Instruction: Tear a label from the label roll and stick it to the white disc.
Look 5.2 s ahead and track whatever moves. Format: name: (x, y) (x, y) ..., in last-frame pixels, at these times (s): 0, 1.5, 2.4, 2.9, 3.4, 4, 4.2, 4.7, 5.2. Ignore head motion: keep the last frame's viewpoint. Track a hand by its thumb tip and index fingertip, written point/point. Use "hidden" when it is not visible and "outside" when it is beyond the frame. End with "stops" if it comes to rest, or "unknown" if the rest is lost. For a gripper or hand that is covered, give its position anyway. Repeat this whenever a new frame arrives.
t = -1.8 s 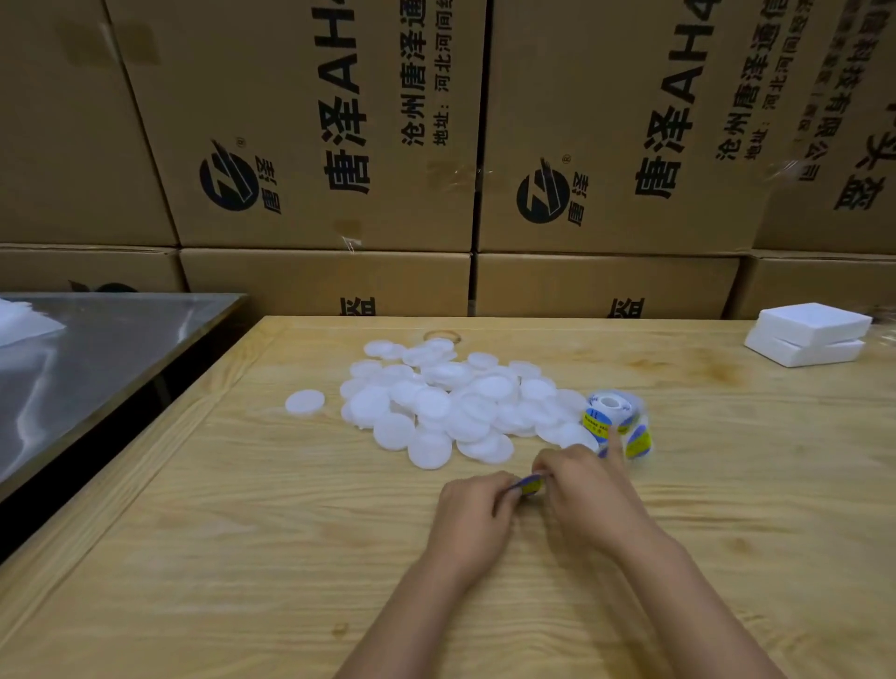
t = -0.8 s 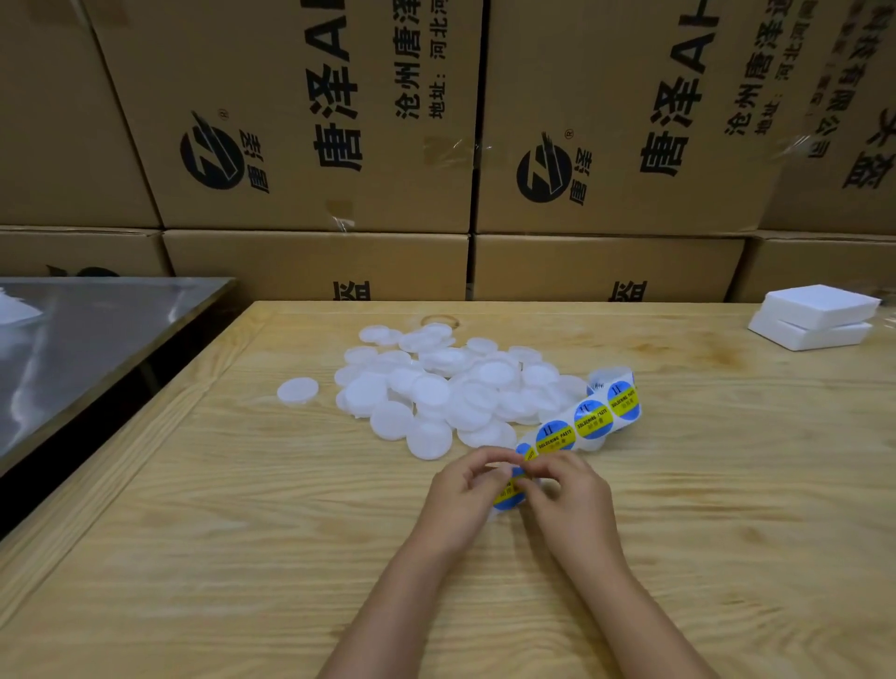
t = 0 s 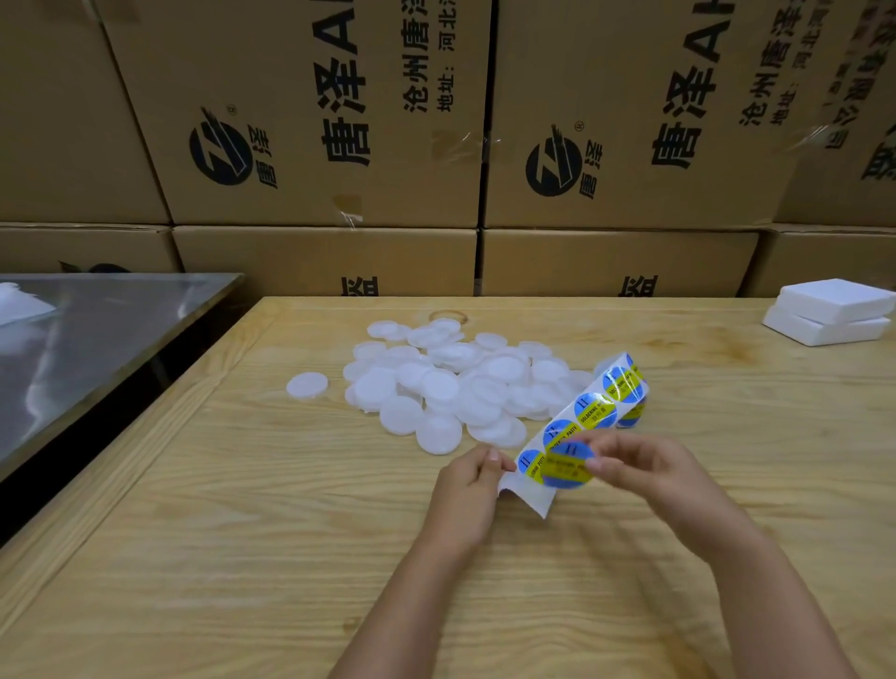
roll of blue and yellow labels with backing strip: (605, 400) (629, 413) stops
round blue and yellow label: (567, 463) (517, 385) (491, 452) (490, 460) (486, 459) (501, 455) (490, 447) (479, 451) (314, 445)
white plastic disc: (438, 433) (486, 456) (487, 458) (489, 461) (486, 460) (501, 456) (490, 448) (479, 453) (313, 448)
left hand: (494, 455)/(516, 472) (463, 439)/(487, 441) (467, 441)/(486, 440) (471, 445)/(489, 447) (468, 445)/(484, 453) (480, 449)/(495, 451) (470, 440)/(486, 444) (458, 434)/(476, 441) (281, 438)/(286, 439)
right hand: (579, 465)/(590, 474) (501, 444)/(520, 400) (502, 438)/(506, 457) (498, 444)/(506, 461) (495, 447)/(503, 459) (487, 429)/(507, 436) (472, 444)/(497, 424) (502, 435)/(497, 421) (608, 435)/(599, 430)

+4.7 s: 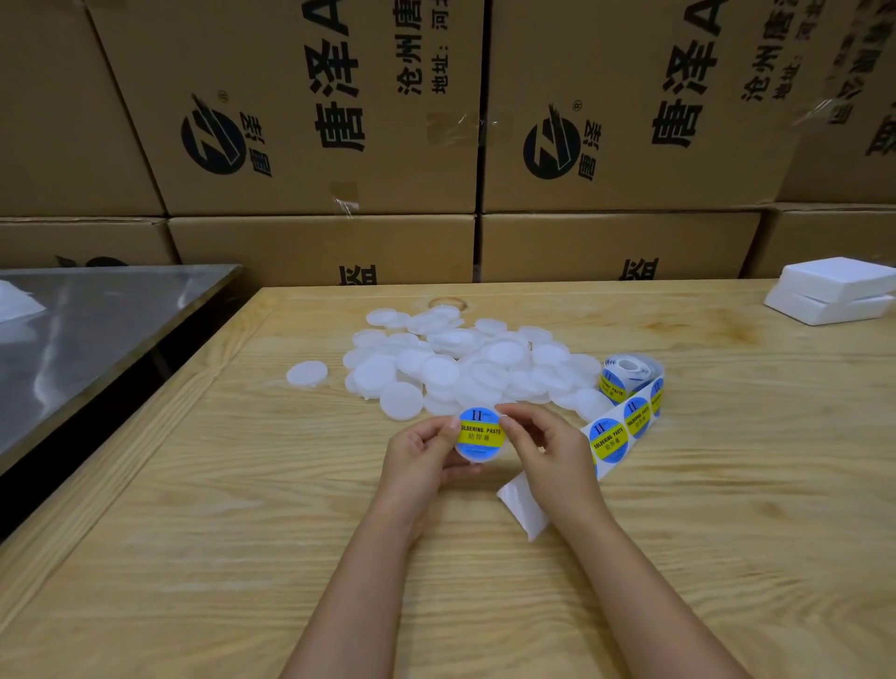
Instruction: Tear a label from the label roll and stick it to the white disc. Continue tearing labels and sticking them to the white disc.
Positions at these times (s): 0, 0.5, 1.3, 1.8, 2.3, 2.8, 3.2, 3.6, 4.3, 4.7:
roll of blue and yellow labels with backing strip: (630, 392) (631, 387) (630, 391) (606, 382) (611, 381) stops
round blue and yellow label: (479, 434) (314, 432) stops
white plastic disc: (479, 435) (314, 435) stops
round blue and yellow label: hidden (576, 464) (556, 469) (551, 460) (551, 463) (550, 471) (545, 475) (538, 384) (525, 368) (505, 408)
white plastic disc: hidden (490, 411) (490, 411) (490, 411) (490, 411) (490, 411) (494, 422) (494, 439) (494, 427) (495, 427)
left hand: (458, 418)/(476, 424) (281, 425)/(286, 427) (534, 473)/(536, 471) (535, 473)/(541, 437) (533, 472)/(540, 441) (528, 459)/(521, 413) (503, 451)/(501, 432) (514, 455)/(494, 416) (473, 422)/(491, 416) (471, 424)/(490, 412)
right hand: (501, 418)/(496, 404) (609, 416)/(599, 411) (548, 443)/(573, 451) (539, 446)/(549, 440) (552, 441)/(560, 444) (545, 459)/(559, 470) (546, 465)/(553, 478) (549, 404)/(549, 395) (509, 423)/(521, 373) (520, 400)/(519, 410)

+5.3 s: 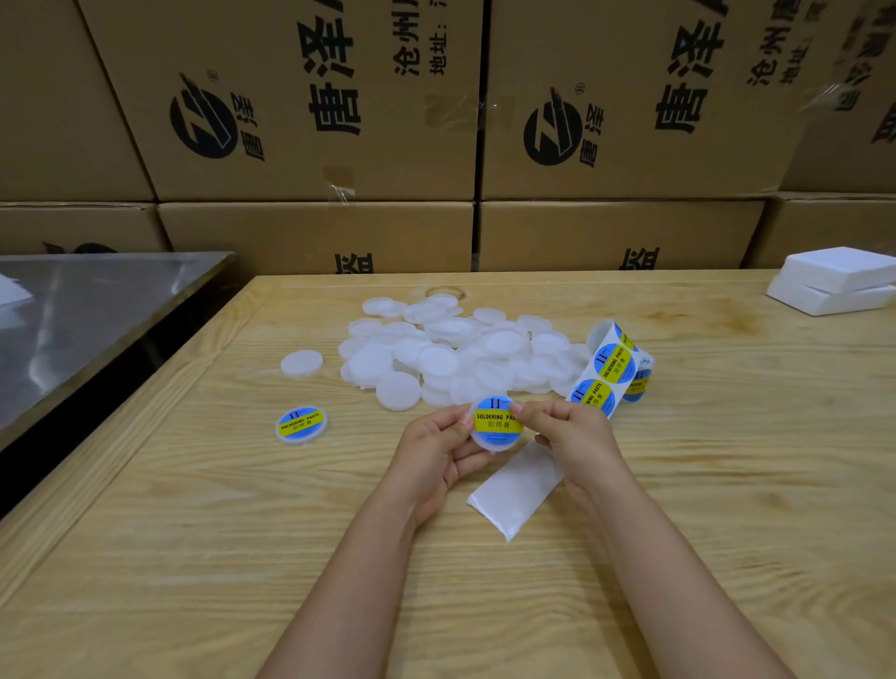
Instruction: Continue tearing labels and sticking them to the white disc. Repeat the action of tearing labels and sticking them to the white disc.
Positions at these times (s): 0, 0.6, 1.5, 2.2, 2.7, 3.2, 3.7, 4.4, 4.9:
round blue and yellow label: (497, 421) (491, 420) (491, 408) (413, 411) (283, 417) (287, 426) stops
white plastic disc: (496, 423) (491, 422) (491, 410) (414, 412) (283, 420) (287, 429) stops
round blue and yellow label: hidden hidden hidden hidden (564, 433) (556, 439) (558, 439) (563, 461) (532, 382)
left hand: (475, 414)/(496, 407) (471, 413)/(490, 413) (471, 408)/(491, 397) (389, 403)/(405, 401) (251, 421)/(242, 414) (447, 427)/(465, 410) (522, 480)/(534, 458) (519, 483)/(527, 463) (485, 447)/(493, 435)
right hand: (507, 404)/(512, 419) (500, 407)/(506, 408) (473, 416)/(501, 392) (558, 395)/(559, 369) (559, 429)/(576, 396) (544, 435)/(567, 416) (544, 440)/(562, 418) (558, 408)/(576, 446) (546, 388)/(548, 386)

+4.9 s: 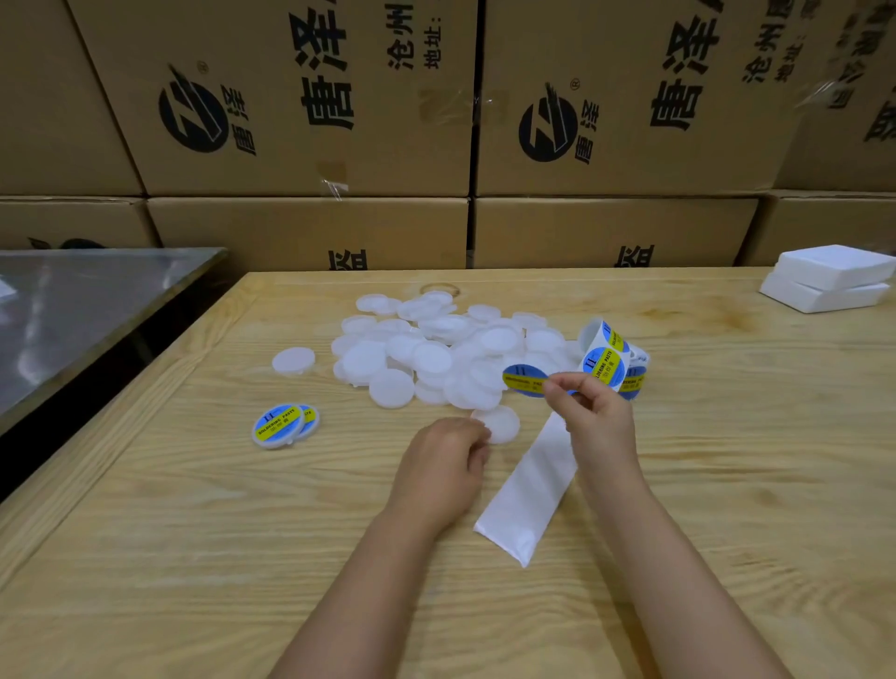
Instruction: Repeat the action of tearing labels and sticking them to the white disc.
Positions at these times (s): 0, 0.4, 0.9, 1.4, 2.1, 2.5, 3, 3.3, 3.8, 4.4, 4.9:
round blue and yellow label: (526, 379) (540, 346) (513, 343) (519, 353) (504, 392) (485, 413) (481, 416) (476, 416) (489, 424) (468, 408) (411, 414)
white plastic disc: (497, 424) (494, 412) (484, 422) (477, 415) (480, 412) (483, 417) (482, 419) (476, 417) (490, 426) (469, 410) (412, 416)
left hand: (480, 444)/(487, 432) (464, 412)/(471, 419) (463, 407)/(485, 407) (455, 397)/(477, 403) (459, 402)/(475, 405) (462, 403)/(480, 409) (464, 404)/(479, 412) (461, 404)/(476, 414) (472, 412)/(482, 422) (448, 395)/(464, 406) (398, 393)/(408, 392)
right hand: (541, 385)/(542, 383) (517, 408)/(534, 356) (492, 407)/(512, 354) (492, 408)/(517, 361) (519, 384)/(523, 392) (497, 398)/(500, 411) (493, 399)/(498, 414) (490, 403)/(491, 405) (498, 389)/(506, 406) (466, 414)/(483, 393) (536, 397)/(536, 370)

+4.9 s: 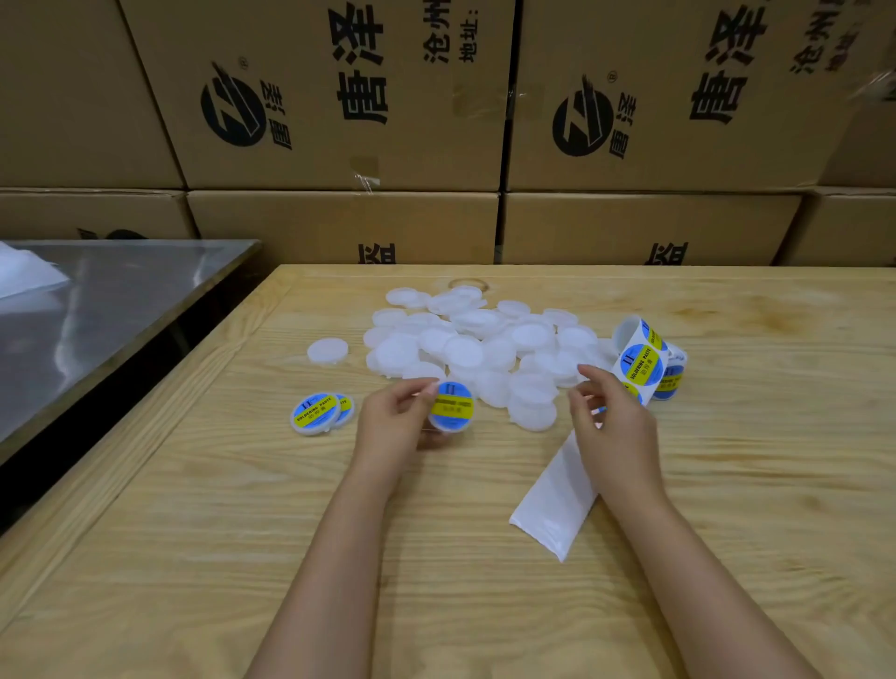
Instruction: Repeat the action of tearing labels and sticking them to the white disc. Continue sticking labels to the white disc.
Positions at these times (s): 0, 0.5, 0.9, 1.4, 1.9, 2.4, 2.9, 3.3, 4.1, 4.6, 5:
round blue and yellow label: (449, 406) (356, 426) (278, 443) stops
white plastic disc: (449, 407) (356, 429) (278, 446) stops
round blue and yellow label: (619, 402) (617, 402) (595, 433) (585, 431) (588, 434) (586, 436) (573, 389) (558, 341) (542, 374) (518, 408) (517, 410)
white plastic disc: (532, 413) (532, 413) (532, 413) (532, 413) (532, 413) (532, 413) (522, 429) (518, 410) (509, 407) (515, 412) (517, 411)
left hand: (433, 385)/(443, 384) (294, 402)/(287, 387) (515, 425)/(525, 410) (563, 481)/(562, 458) (564, 481)/(564, 459) (560, 480)/(562, 460) (523, 442)/(525, 421) (541, 423)/(503, 369) (483, 397)/(501, 392) (493, 402)/(509, 397) (495, 401)/(508, 398)
right hand: (572, 393)/(572, 366) (609, 422)/(609, 401) (611, 427)/(606, 413) (579, 425)/(597, 410) (596, 425)/(603, 419) (588, 429)/(601, 444) (596, 388)/(593, 395) (537, 390)/(547, 352) (559, 374)/(557, 370) (533, 395)/(531, 408) (529, 397)/(530, 405)

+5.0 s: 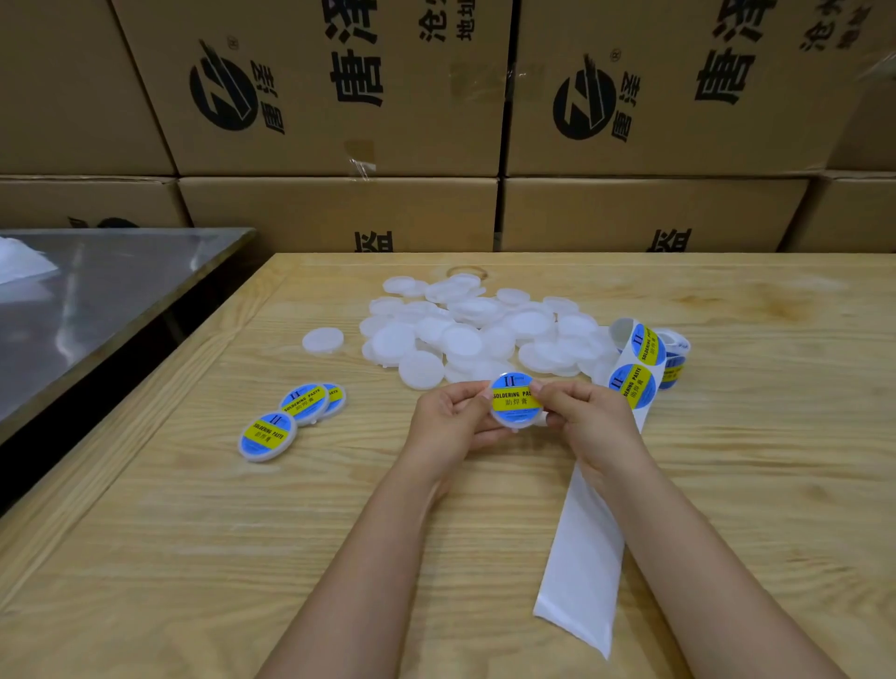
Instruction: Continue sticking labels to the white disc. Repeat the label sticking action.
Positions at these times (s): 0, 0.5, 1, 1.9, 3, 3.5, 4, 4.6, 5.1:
round blue and yellow label: (515, 399) (513, 396) (524, 388) (361, 393) (358, 401) stops
white plastic disc: (515, 400) (513, 397) (524, 390) (361, 395) (358, 404) stops
round blue and yellow label: (631, 386) (631, 386) (631, 386) hidden (581, 423) (581, 423) (576, 427) (593, 418) (584, 318)
white plastic disc: (536, 406) (536, 406) (536, 406) (536, 406) (536, 406) (536, 406) (536, 406) (533, 413) (522, 376)
left hand: (493, 390)/(506, 387) (493, 387)/(506, 385) (495, 386)/(503, 379) (328, 383)/(330, 362) (561, 469)/(564, 468) (567, 484)/(572, 453) (569, 487)/(569, 456) (539, 434)/(537, 412) (503, 388)/(514, 390)
right hand: (528, 386)/(529, 394) (527, 381)/(557, 330) (496, 382)/(533, 371) (621, 385)/(615, 381) (583, 416)/(596, 380) (584, 416)/(588, 401) (571, 406)/(590, 414) (605, 361)/(600, 407) (539, 379)/(566, 327)

